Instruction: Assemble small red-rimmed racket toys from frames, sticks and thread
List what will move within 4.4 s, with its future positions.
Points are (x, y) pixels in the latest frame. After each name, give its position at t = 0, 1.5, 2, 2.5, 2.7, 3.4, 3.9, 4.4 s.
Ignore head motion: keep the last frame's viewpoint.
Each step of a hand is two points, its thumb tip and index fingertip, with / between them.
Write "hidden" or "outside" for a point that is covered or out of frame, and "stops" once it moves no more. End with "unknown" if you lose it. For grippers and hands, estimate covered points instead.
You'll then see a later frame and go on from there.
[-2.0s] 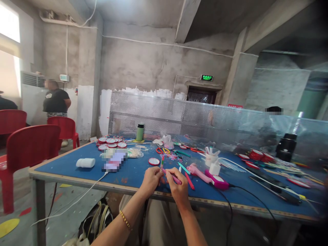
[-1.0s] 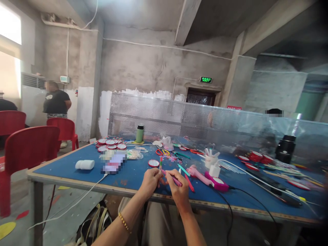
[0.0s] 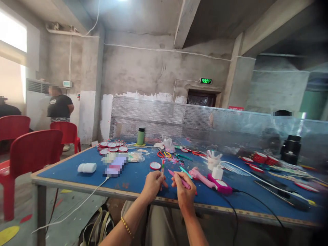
pink pen-shaped tool: (180, 179) (174, 182) (173, 181) (175, 182) (176, 182) (175, 176) (175, 178) (173, 179)
right hand: (176, 173)/(174, 176) (170, 177)/(166, 178) (170, 177)/(167, 179) (171, 176)/(168, 178) (172, 176)/(169, 178) (171, 171)/(168, 173) (170, 173)/(168, 175) (169, 174)/(166, 177)

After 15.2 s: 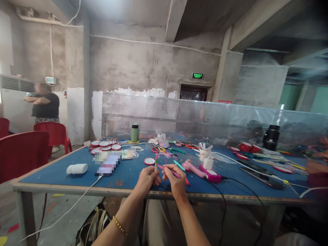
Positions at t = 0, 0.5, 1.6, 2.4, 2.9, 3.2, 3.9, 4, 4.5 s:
right hand: (165, 167)/(163, 168) (164, 169)/(161, 168) (162, 171)/(156, 167) (163, 170)/(159, 168) (164, 170)/(159, 168) (163, 170)/(159, 168) (165, 169)/(162, 167) (165, 169)/(163, 168) (163, 170)/(160, 170)

